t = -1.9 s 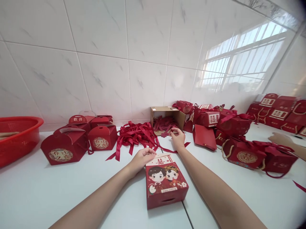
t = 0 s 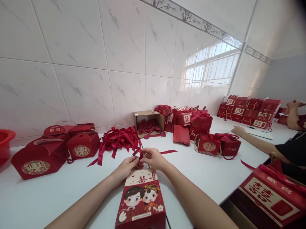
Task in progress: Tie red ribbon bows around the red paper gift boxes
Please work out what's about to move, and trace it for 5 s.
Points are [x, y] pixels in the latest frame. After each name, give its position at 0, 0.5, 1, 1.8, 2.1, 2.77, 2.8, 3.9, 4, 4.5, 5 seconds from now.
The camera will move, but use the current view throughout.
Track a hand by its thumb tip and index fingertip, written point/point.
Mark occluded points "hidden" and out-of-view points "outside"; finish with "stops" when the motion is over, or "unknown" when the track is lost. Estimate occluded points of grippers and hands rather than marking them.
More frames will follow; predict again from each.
cartoon couple gift box: [142, 200] [142, 200] [142, 200] [142, 200] [142, 200] [142, 211] [142, 211] [141, 176] [141, 177] [137, 176] [136, 170]
short red loop handle: [141, 153] [138, 153] [140, 151] [140, 152] [140, 152] [148, 149] [148, 149] [152, 142] [153, 141] [157, 141] [150, 140]
left hand: [142, 157]/[142, 162] [142, 159]/[140, 161] [139, 156]/[141, 151] [140, 159]/[139, 158] [139, 160]/[138, 160] [138, 180]/[125, 185] [138, 181]/[125, 186] [132, 150]/[129, 153] [132, 147]/[128, 148] [131, 155]/[130, 146] [134, 156]/[135, 154]
right hand: [140, 162]/[138, 154] [139, 161]/[139, 162] [139, 158]/[139, 155] [139, 160]/[139, 157] [138, 160]/[138, 158] [143, 152]/[148, 153] [143, 153]/[147, 154] [147, 144]/[150, 147] [147, 143]/[149, 145] [150, 143]/[152, 142] [146, 147]/[147, 145]

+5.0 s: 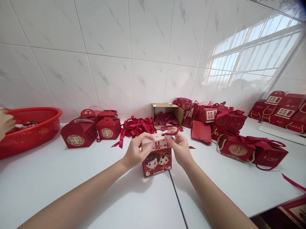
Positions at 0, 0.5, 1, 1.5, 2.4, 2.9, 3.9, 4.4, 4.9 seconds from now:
cartoon couple gift box: [157, 156] [157, 159] [157, 159] [157, 153] [158, 157] [156, 152] [159, 146] [154, 131] [154, 132]
short red loop handle: [170, 130] [164, 137] [162, 139] [162, 135] [160, 132] [160, 137] [159, 140] [162, 153] [161, 154]
left hand: [153, 144]/[154, 141] [153, 144]/[153, 146] [153, 145]/[155, 146] [153, 144]/[156, 146] [153, 145]/[149, 139] [158, 138]/[160, 138] [158, 145]/[159, 140] [153, 144]/[161, 147] [152, 145]/[160, 150]
right hand: [166, 136]/[166, 135] [162, 142]/[161, 142] [162, 143]/[159, 142] [163, 141]/[160, 139] [162, 140]/[168, 139] [163, 145]/[168, 143] [164, 143]/[170, 143] [165, 145]/[161, 143] [164, 148]/[160, 147]

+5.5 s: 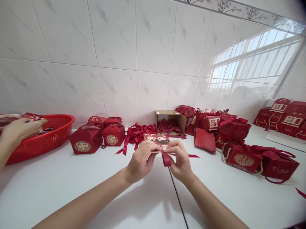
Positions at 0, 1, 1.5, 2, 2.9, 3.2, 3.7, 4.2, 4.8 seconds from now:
cartoon couple gift box: [157, 141] [157, 151] [190, 136] [188, 137] [188, 137] [188, 137] [192, 136] [212, 140] [208, 136]
short red loop handle: [166, 159] [151, 129] [195, 123] [192, 124] [192, 124] [192, 124] [195, 124] [215, 127] [211, 124]
plain red gift box: [205, 140] [205, 140] [205, 140] [206, 139] [206, 134] [207, 133] [204, 132] [204, 132] hidden
left hand: [157, 151]/[163, 152] [149, 137]/[138, 128] [154, 161]/[153, 151] [155, 163]/[156, 160] stops
right hand: [168, 154]/[165, 155] [165, 153]/[166, 144] [189, 140]/[197, 138] [206, 141]/[205, 141] [210, 138]/[218, 135] [205, 139]/[209, 135] [191, 140]/[199, 139] [212, 145]/[227, 145] [199, 149]/[199, 144]

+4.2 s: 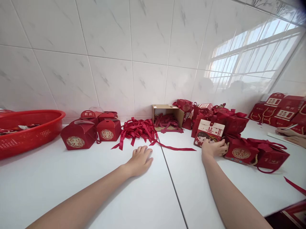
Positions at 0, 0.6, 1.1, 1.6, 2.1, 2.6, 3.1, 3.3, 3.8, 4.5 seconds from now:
long red ribbon: [175, 149] [175, 149] [171, 146] [167, 142] [178, 149] [178, 151] [185, 153] [184, 153] [186, 154] [182, 153]
small red gift box with gold lettering: [109, 130] [109, 130] [109, 130] [111, 132] [132, 130] [156, 154] stops
left hand: [151, 158]/[153, 155] [151, 158]/[153, 155] [149, 152]/[149, 148] [119, 133]/[111, 128] [128, 131]/[122, 123] [151, 155]/[150, 140] stops
right hand: [208, 139]/[223, 138] [196, 143]/[195, 138] unknown

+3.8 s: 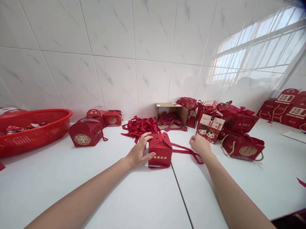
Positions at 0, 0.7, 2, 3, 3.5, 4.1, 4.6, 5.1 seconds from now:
long red ribbon: [190, 152] [183, 150] [176, 152] [179, 159] [183, 163] [184, 166] [185, 167] [162, 138]
small red gift box with gold lettering: [160, 151] [160, 150] [162, 154] [160, 159] [161, 160] [164, 161] stops
left hand: [155, 153]/[154, 138] [154, 153]/[154, 139] [159, 144]/[162, 136] [160, 140]/[162, 140] [160, 145]/[162, 132] [153, 146]/[157, 133] [156, 144]/[156, 133] [157, 139]/[158, 143]
right hand: [190, 142]/[187, 144] [183, 131]/[177, 128] [172, 139]/[169, 138] [167, 141]/[165, 132] [176, 132]/[174, 136] [165, 141]/[165, 150] stops

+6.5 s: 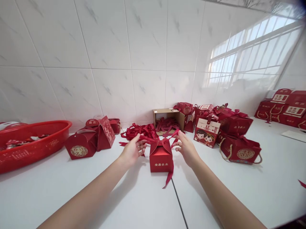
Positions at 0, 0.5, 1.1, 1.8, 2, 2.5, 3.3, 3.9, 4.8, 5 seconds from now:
long red ribbon: [168, 139] [165, 131] [163, 141] [161, 136] [160, 136] [157, 139] [160, 150] [161, 149] [162, 145] [163, 145]
small red gift box with gold lettering: [161, 156] [161, 156] [161, 156] [161, 156] [154, 155] [152, 159] [158, 170] stops
right hand: [178, 131]/[175, 136] [175, 101]/[176, 100] [172, 150]/[172, 146] [179, 130]/[173, 130] [174, 127]/[167, 125] [172, 109]/[174, 103] [172, 106]/[174, 107] [171, 104]/[172, 106] [160, 113]/[155, 113] [161, 119]/[154, 121]

